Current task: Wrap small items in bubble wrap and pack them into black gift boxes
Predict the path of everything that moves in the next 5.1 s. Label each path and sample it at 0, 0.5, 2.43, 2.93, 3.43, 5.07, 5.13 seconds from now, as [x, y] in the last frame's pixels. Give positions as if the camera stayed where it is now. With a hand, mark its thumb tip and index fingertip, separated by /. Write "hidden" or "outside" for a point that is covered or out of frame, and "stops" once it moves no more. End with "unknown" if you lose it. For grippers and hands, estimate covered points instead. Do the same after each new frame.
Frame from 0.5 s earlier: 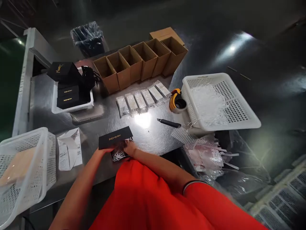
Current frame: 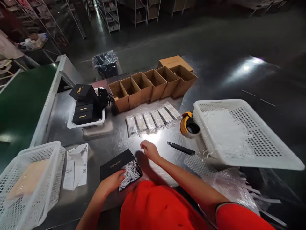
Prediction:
black gift box with gold logo: [121, 171] hidden [118, 164] [121, 172] [125, 180] [119, 170] [121, 173]
small bubble-wrapped item: [131, 125] hidden [120, 173] hidden hidden [122, 176] hidden
bunch of white shredded paper: [129, 174] [124, 169] [124, 169] [124, 169] [124, 169] [124, 169] hidden

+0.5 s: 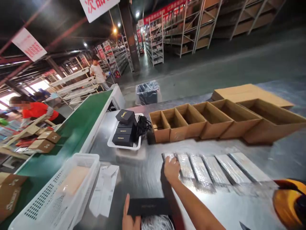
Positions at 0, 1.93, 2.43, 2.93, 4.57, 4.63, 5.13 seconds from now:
black gift box with gold logo: hidden [150, 222] outside outside outside outside outside

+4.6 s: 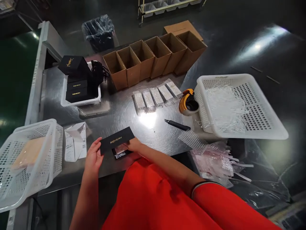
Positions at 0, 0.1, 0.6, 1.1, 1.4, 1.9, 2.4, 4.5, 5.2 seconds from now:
black gift box with gold logo: [118, 142] [120, 146] [123, 147] [108, 138] [101, 131] stops
black gift box with gold logo: [77, 95] [77, 95] [77, 95] [77, 95] [77, 95] [78, 90] [73, 87] [147, 136] [150, 129]
left hand: [102, 142]/[100, 138] [103, 147]/[102, 142] [122, 159]/[112, 145] [110, 146]/[97, 140] [96, 135]/[91, 127] [81, 97]/[82, 89] [75, 95]/[69, 85] [160, 137]/[161, 136] [140, 109]/[141, 100]
right hand: [122, 145]/[122, 144] [128, 147]/[126, 146] [135, 155]/[130, 138] [124, 142]/[117, 131] [151, 137]/[148, 134] unknown

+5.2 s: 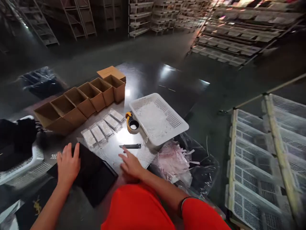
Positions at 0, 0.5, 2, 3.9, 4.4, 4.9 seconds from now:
bunch of white shredded paper: hidden [156, 122] hidden [96, 181] stops
left hand: [79, 155]/[78, 144] [74, 174]/[59, 165] [74, 173]/[59, 167] [76, 173]/[74, 174] [74, 173]/[73, 176] [80, 177]/[85, 184]
right hand: [125, 162]/[120, 154] [158, 120]/[157, 120] unknown

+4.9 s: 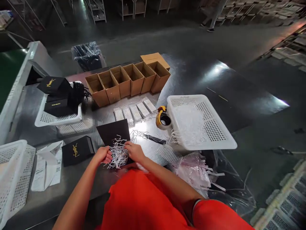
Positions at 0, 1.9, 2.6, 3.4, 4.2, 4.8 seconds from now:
black gift box with gold logo: [116, 142] hidden [116, 141] [117, 143] [118, 148] [115, 147]
small bubble-wrapped item: [119, 115] [119, 115] [119, 115] [119, 115] [131, 119] [148, 124]
right hand: [130, 150]/[124, 147] [147, 154]/[143, 145] [167, 137]/[167, 138] [184, 123]/[180, 120] unknown

